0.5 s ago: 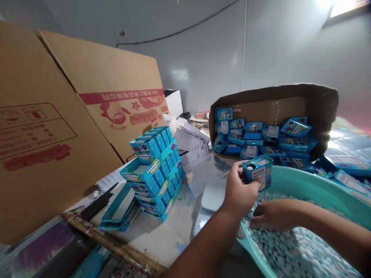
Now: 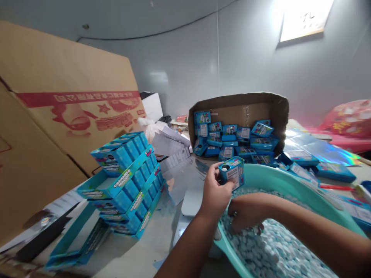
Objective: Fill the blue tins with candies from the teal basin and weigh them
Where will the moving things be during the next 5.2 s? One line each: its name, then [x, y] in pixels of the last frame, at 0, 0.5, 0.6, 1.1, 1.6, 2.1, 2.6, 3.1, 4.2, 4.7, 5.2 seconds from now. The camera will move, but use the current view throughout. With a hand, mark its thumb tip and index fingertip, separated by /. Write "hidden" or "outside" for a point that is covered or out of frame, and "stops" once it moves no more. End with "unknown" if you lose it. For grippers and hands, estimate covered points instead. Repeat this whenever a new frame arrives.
blue candy tin: [232, 174] [234, 173] [235, 176] [246, 192] stops
handful of blue and white candies: hidden [254, 201] [256, 196] [248, 164] [247, 163] [247, 163] [247, 163] [246, 162] [247, 160] stops
left hand: [234, 180]/[225, 164] [239, 184]/[229, 166] [241, 187]/[232, 168] [248, 197]/[246, 176] stops
right hand: [238, 233]/[235, 231] [239, 201]/[242, 205] [239, 192]/[243, 197] [239, 149]/[241, 157] [242, 147]/[241, 155] [241, 147]/[242, 155] [242, 148]/[241, 156] [243, 149]/[243, 156] stops

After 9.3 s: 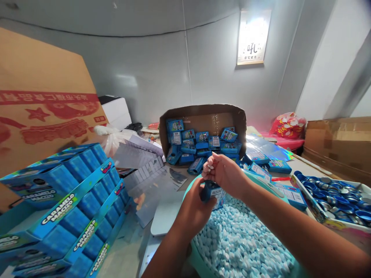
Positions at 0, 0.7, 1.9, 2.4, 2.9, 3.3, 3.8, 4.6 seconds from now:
blue candy tin: [213, 195] [213, 195] [164, 198] [165, 198] [165, 198] [165, 198] [165, 198] [177, 195]
left hand: [214, 198]/[212, 183] [214, 198]/[213, 182] [166, 203]/[157, 191] [143, 190]/[146, 186] [121, 190]/[133, 189] [125, 187]/[133, 195] [154, 189]/[147, 186] [172, 208]/[188, 203]
right hand: [211, 153]/[213, 165] [210, 152]/[208, 167] [205, 215]/[204, 211] unknown

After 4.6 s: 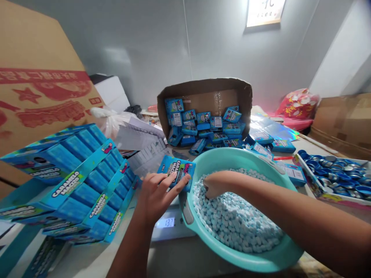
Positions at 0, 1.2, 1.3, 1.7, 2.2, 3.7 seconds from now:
blue candy tin: [177, 173] [180, 175] [178, 177] [174, 171] [180, 173] [169, 176]
left hand: [173, 184]/[188, 180] [179, 186]/[192, 183] [181, 187]/[192, 186] [177, 182]/[187, 176] [175, 181]/[182, 169] [139, 165]/[140, 165]

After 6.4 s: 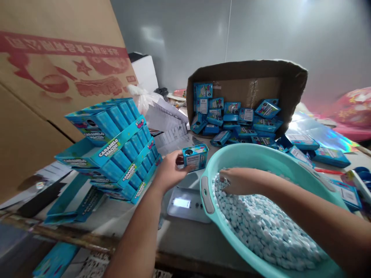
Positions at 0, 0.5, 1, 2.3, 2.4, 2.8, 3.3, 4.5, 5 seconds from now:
blue candy tin: [194, 158] [192, 166] [192, 166] [203, 158] [204, 157] [203, 159] [191, 161] [191, 162] [201, 155]
left hand: [195, 168]/[192, 157] [179, 148]/[181, 143] [167, 141]/[174, 144] [203, 172]/[219, 172] [203, 171]/[218, 170] [198, 168]/[212, 163] [193, 169]/[187, 149] [179, 149]/[175, 142] [201, 164]/[203, 151]
right hand: [228, 190]/[222, 183] [230, 194]/[227, 188] [235, 196]/[228, 193] [230, 195]/[226, 187] [231, 195]/[226, 187] [233, 196]/[227, 188] [234, 195]/[228, 189] [237, 196]/[228, 192] [236, 197]/[228, 195]

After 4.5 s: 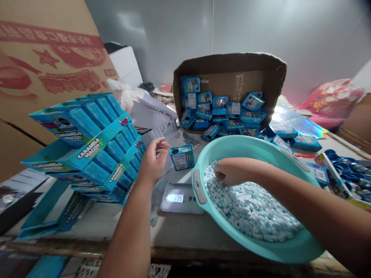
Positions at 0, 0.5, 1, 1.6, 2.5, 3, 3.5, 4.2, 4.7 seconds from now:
blue candy tin: [182, 158] [192, 150] [196, 156] [184, 159] [184, 159] [184, 160] [193, 153] [186, 158] [181, 162]
left hand: [169, 145]/[165, 139] [192, 159]/[194, 146] [188, 163]/[201, 156] [187, 168]/[183, 154] [159, 140]/[171, 146] [188, 168]/[184, 150] [190, 166]/[205, 159] [185, 165]/[181, 154] [169, 145]/[170, 141]

